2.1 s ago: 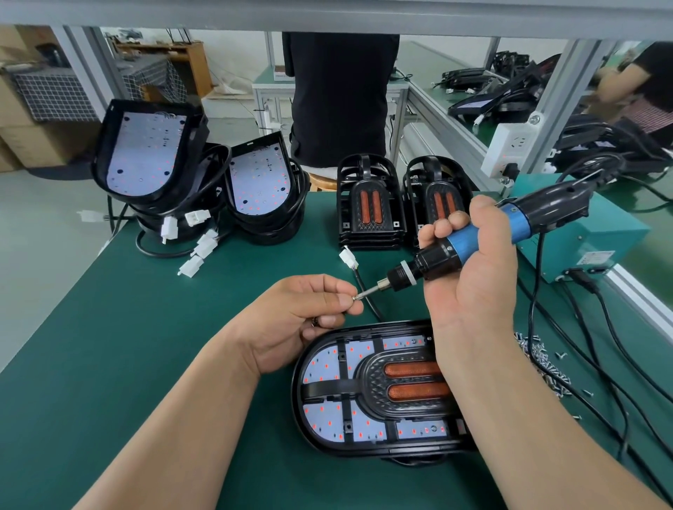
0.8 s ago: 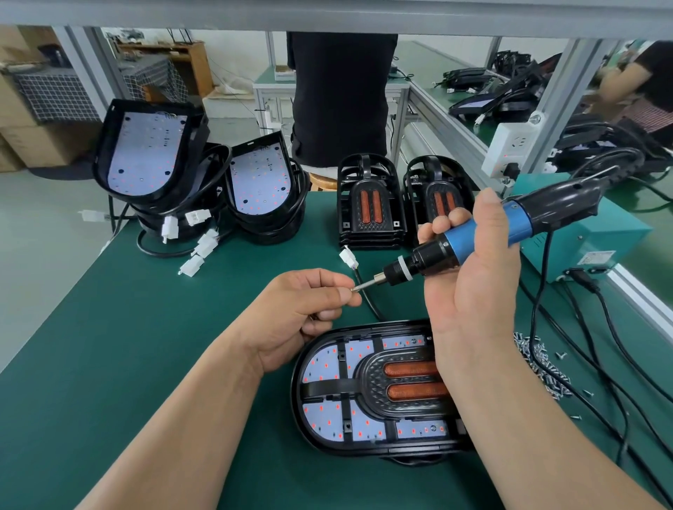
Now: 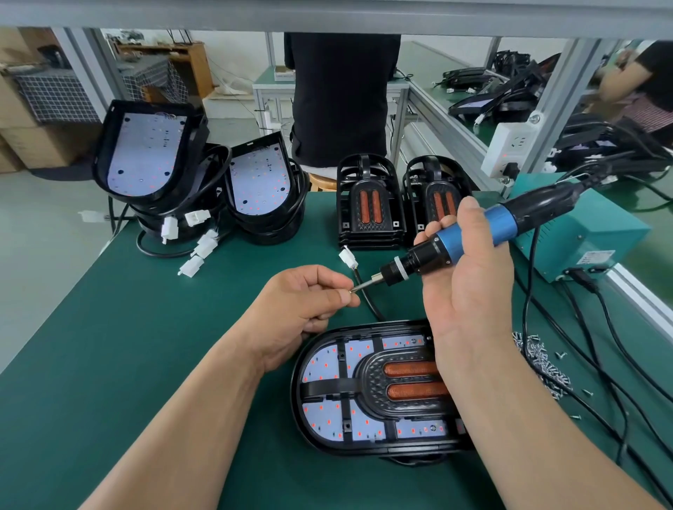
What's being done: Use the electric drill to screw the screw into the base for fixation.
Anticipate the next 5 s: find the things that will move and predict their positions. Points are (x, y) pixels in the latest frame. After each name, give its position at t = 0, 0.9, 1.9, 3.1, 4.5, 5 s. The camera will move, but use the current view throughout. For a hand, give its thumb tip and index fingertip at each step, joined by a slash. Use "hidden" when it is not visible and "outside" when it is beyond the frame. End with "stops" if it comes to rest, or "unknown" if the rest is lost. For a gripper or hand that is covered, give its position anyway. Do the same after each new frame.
blue and black electric screwdriver: (484, 229) (491, 230) (454, 231) (477, 234) (488, 239) (486, 239)
handful of small silver screws: hidden hidden hidden (310, 316) (293, 325) hidden
small silver screw: (353, 290) (349, 318) (338, 358) hidden hidden hidden
left hand: (348, 300)/(348, 291) (338, 319)/(339, 333) (340, 330)/(333, 343) (317, 309)/(341, 311) (335, 298)/(342, 308) (336, 294)/(327, 305)
right hand: (459, 203)/(459, 211) (460, 204)/(465, 208) (395, 239)/(402, 212) (436, 219)/(439, 199) (459, 215)/(468, 207) (458, 216)/(467, 208)

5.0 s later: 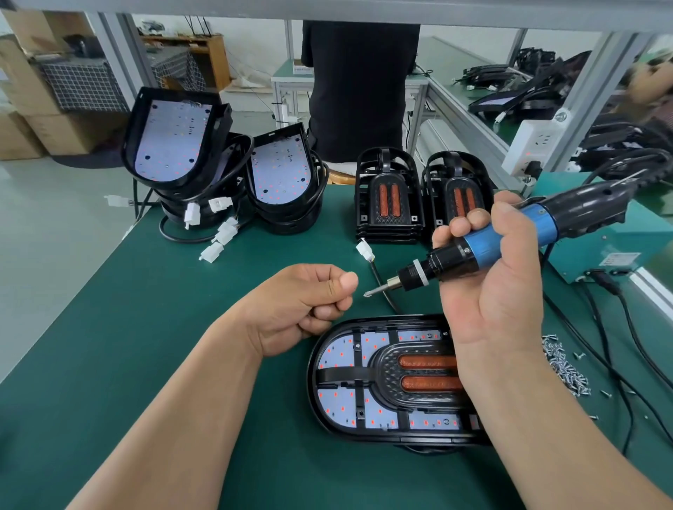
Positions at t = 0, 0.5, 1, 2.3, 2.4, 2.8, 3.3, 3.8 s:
blue and black electric screwdriver: (511, 233) (511, 233) (512, 233) (511, 234) (510, 233) (491, 228) (466, 235) (458, 243)
black lamp with orange reflector strips: (397, 379) (397, 379) (397, 379) (397, 379) (397, 379) (397, 375) (391, 363) (391, 364)
small silver screw: hidden (362, 296) (361, 297) (359, 305) (362, 319) (359, 377) (359, 391) (360, 394)
left hand: (355, 284)/(345, 294) (357, 305)/(362, 298) (355, 304)/(361, 297) (346, 294)/(359, 305) (355, 309)/(364, 320) (358, 328)/(365, 327) (354, 318)/(361, 319) (357, 319)/(357, 326)
right hand: (483, 209)/(492, 201) (481, 209)/(494, 200) (480, 209)/(491, 201) (484, 202)/(488, 208) (484, 206)/(485, 201) (449, 225)/(444, 206) (415, 252)/(405, 220) (402, 267)/(391, 230)

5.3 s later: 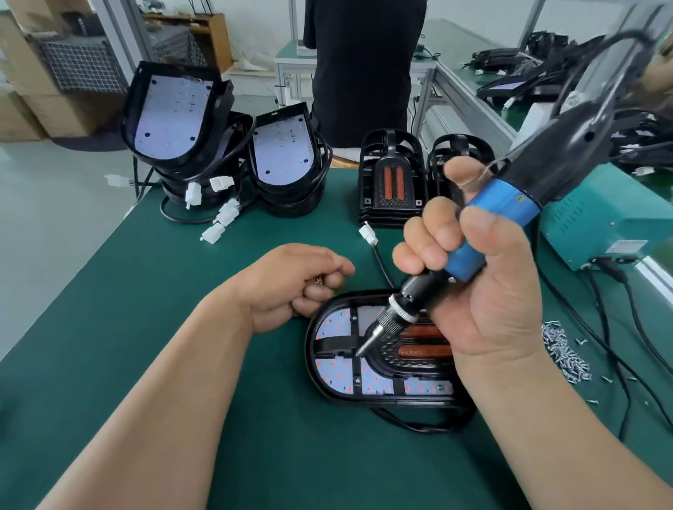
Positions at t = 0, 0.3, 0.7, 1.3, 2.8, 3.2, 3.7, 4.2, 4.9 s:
blue and black electric screwdriver: (500, 210) (510, 216) (507, 216) (515, 221) (513, 228) (512, 226) (507, 226) (533, 228) (633, 269)
small silver screw: hidden hidden hidden hidden (367, 276) (369, 277) (369, 275) (385, 264) (465, 356)
left hand: (339, 265)/(351, 274) (315, 252)/(319, 230) (327, 243)/(333, 242) (340, 258)/(352, 254) (359, 284)/(371, 277) (361, 286)/(372, 277) (364, 287)/(374, 275) (372, 280)/(378, 287) (388, 305)/(385, 305)
right hand: (442, 218)/(435, 180) (472, 201)/(476, 181) (469, 203)/(472, 183) (479, 201)/(487, 187) (501, 195)/(499, 200) (510, 187)/(501, 199) (493, 194)/(489, 200) (527, 192)/(518, 203) (617, 230)/(607, 229)

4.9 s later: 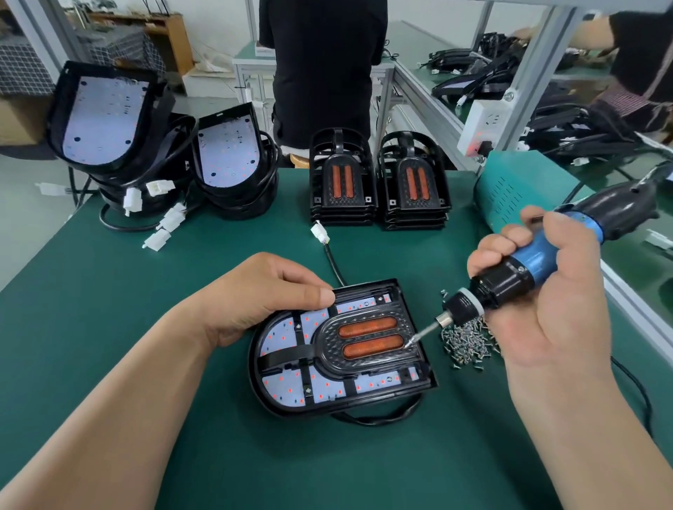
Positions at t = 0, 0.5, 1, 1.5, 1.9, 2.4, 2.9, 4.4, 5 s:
blue and black electric screwdriver: (547, 252) (565, 238) (559, 240) (561, 244) (550, 244) (576, 236) (607, 266) (501, 277) (506, 288)
small silver screw: (407, 346) (410, 368) (408, 372) (411, 374) (411, 374) hidden hidden hidden hidden
left hand: (330, 302)/(331, 302) (331, 300)/(330, 301) (333, 300)/(330, 302) (335, 298)/(330, 302) (334, 296)/(329, 300) (336, 293)/(328, 303) (334, 285)/(324, 309) (332, 288)/(328, 304) (328, 291)/(331, 300)
right hand: (532, 217)/(524, 216) (524, 231)/(522, 211) (502, 247)/(507, 218) (500, 255)/(511, 227) (488, 266)/(497, 233) (602, 195)/(542, 203) (610, 221)/(581, 238) (463, 269)/(471, 229) (351, 285)/(349, 264)

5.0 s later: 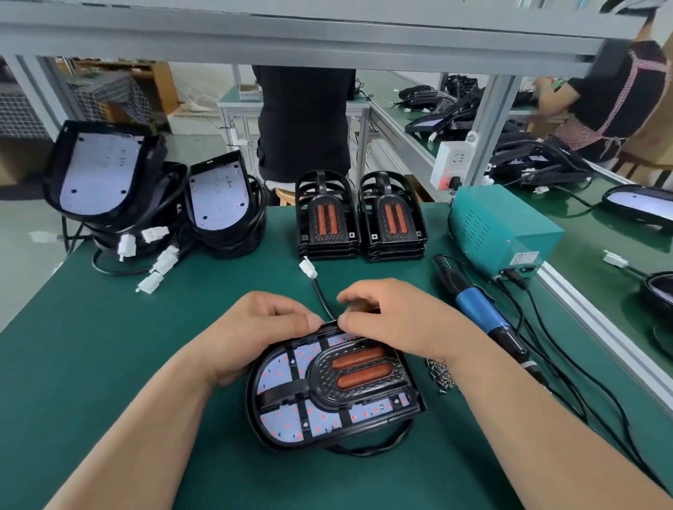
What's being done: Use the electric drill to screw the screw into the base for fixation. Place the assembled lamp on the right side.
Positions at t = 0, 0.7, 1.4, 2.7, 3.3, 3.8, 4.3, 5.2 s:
black lamp with orange reflector strips: (334, 380) (338, 382) (346, 382) outside outside outside outside hidden
handful of small silver screws: hidden hidden hidden hidden hidden (255, 312) (249, 306) (236, 292)
left hand: (318, 326)/(321, 334) (315, 310)/(319, 318) (301, 300)/(303, 300) unknown
right hand: (339, 318)/(337, 298) (340, 332)/(349, 329) (352, 326)/(349, 312) outside outside outside (507, 270)/(498, 260) (167, 172)/(176, 190)

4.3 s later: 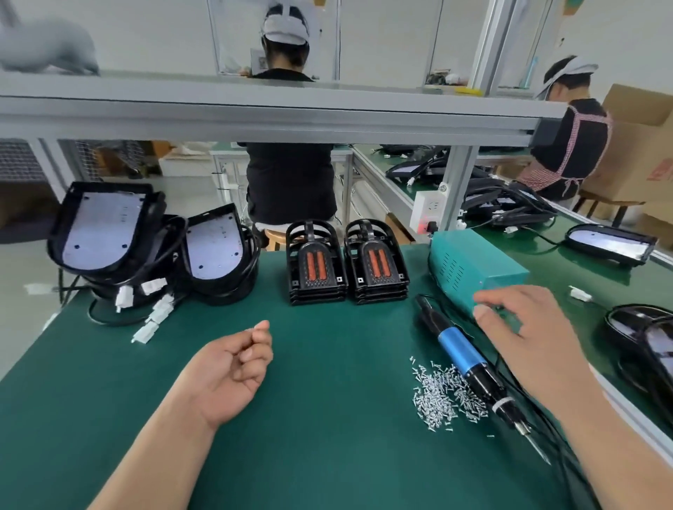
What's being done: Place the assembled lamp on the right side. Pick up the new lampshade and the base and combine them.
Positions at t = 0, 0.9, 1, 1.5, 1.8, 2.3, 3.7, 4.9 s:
black lamp base with white LED board and cable: (104, 229) (104, 229) (104, 229) (113, 231) (114, 230) (96, 227) (376, 379) (406, 367)
handful of small silver screws: (242, 352) (231, 340) (229, 338) (225, 340) (227, 341) (224, 340) hidden hidden
left hand: (261, 338)/(266, 324) (240, 329)/(244, 322) (239, 327)/(243, 322) (233, 326)/(233, 326) (232, 328)/(236, 327) (235, 325)/(238, 320) (110, 302)/(138, 295) (120, 286)/(133, 288)
right hand: (478, 312)/(470, 303) (168, 229)/(176, 245) (157, 216)/(173, 231) (126, 186)/(150, 177) (136, 183)/(144, 184) (138, 176)/(140, 176) (348, 340)/(340, 334) (381, 323)/(372, 311)

